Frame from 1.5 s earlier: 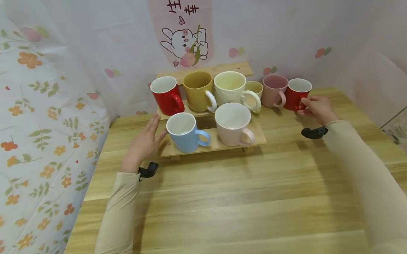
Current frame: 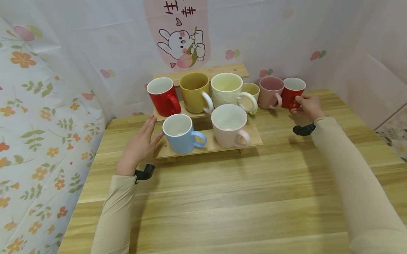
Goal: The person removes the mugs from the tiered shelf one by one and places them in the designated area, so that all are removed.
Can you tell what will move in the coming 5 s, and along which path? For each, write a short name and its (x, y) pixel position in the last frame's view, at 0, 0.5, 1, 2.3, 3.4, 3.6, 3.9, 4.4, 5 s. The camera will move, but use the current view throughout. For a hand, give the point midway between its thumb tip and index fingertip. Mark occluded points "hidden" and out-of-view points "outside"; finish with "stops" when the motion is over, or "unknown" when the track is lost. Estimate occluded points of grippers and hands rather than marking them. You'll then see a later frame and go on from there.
right hand: (297, 98) (297, 98) (298, 98) (291, 92) (271, 100) (268, 101) (263, 101) (256, 97) (250, 101)

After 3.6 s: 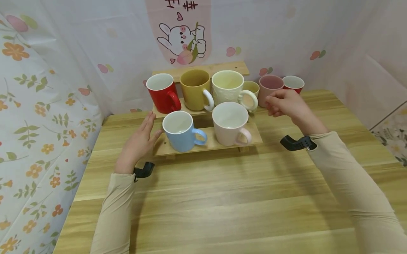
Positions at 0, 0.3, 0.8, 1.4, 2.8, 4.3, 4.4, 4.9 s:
cream embossed mug: (228, 87) (228, 87) (228, 87) (228, 88) (244, 90) (278, 104) (277, 106) (271, 112)
right hand: (269, 100) (265, 99) (258, 95) (251, 99) (268, 102) (301, 116) (299, 118) (291, 122)

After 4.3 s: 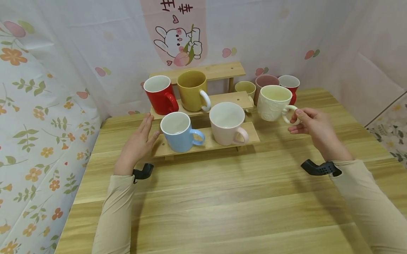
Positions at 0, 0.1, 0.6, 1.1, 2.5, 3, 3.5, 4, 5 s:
cream embossed mug: (273, 103) (273, 105) (266, 111) (265, 112) (252, 109) (250, 109) (250, 110) (243, 115) (243, 115)
right hand: (296, 114) (294, 116) (287, 121) (284, 123) (260, 125) (257, 125) (257, 126) (261, 123) (253, 103)

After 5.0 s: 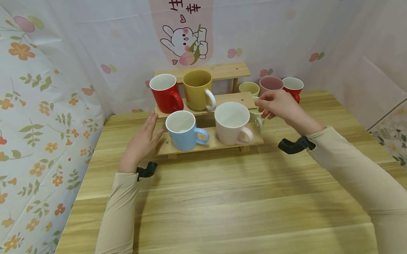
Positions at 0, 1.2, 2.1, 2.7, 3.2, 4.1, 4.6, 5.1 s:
mustard mug with white handle: (198, 90) (198, 90) (198, 90) (198, 90) (200, 88) (217, 84) (230, 84) (247, 83)
right hand: (258, 104) (229, 95) (216, 96) (210, 98) (214, 94) (232, 89) (245, 89) (263, 86)

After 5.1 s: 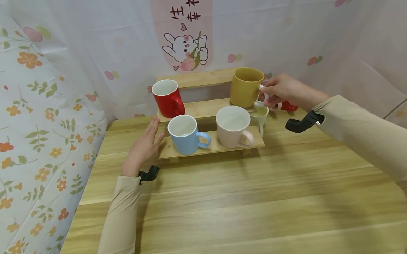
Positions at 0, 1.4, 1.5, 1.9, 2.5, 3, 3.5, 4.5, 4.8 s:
mustard mug with white handle: (246, 87) (287, 104) (288, 108) (283, 118) (280, 119) (280, 116) (278, 111) stops
right hand: (263, 90) (302, 113) (301, 116) (297, 125) (293, 127) (289, 126) (286, 120) stops

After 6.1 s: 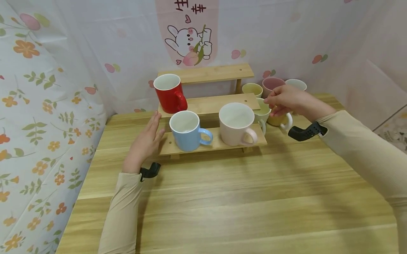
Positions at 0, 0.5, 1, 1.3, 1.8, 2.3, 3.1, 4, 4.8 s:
red mug with white interior: (170, 93) (170, 93) (170, 93) (170, 93) (170, 93) (170, 93) (170, 93) (185, 87) (208, 85)
right hand: (268, 103) (254, 96) (233, 91) (219, 91) (200, 93) (186, 95) (182, 97) (199, 91) (223, 88)

